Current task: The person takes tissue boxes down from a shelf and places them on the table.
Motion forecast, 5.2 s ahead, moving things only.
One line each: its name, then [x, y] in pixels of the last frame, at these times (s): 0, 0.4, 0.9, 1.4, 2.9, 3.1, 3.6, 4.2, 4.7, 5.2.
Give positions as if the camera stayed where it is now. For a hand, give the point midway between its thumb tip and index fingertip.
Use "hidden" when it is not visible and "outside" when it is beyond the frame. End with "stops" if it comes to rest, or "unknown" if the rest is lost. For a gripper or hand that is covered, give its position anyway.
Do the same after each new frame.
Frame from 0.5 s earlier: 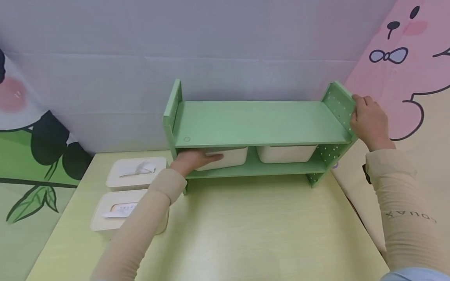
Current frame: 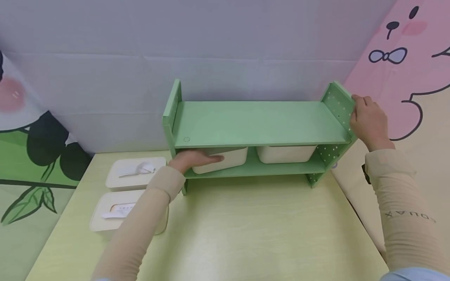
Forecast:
cream tissue box: [218, 157] [218, 158] [217, 155] [215, 156] [214, 200] [209, 206] [204, 206] [199, 200] [198, 200] [200, 203]
left hand: [213, 143] [213, 148] [212, 144] [211, 148] [206, 199] [203, 204] [199, 205] [193, 199] [193, 198] [196, 201]

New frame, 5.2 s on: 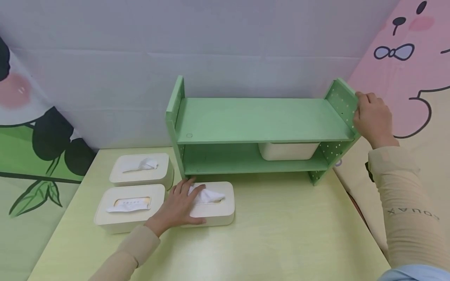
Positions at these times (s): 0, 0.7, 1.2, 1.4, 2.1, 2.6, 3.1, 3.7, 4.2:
left hand: [199, 202] [217, 192] [233, 172] [239, 164] [251, 152] [258, 146] unknown

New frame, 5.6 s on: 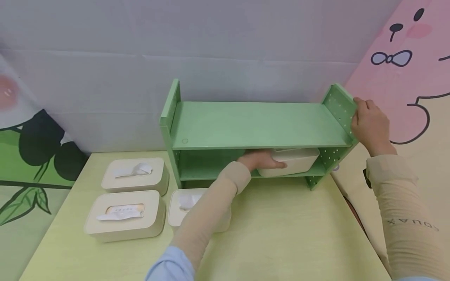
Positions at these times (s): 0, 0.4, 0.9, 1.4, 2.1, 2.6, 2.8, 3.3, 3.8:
cream tissue box: [287, 159] [288, 162] [288, 167] [293, 178] [287, 202] [277, 205] [274, 205] stops
left hand: [275, 157] [278, 159] [276, 167] [278, 179] [271, 204] [263, 208] [261, 207] stops

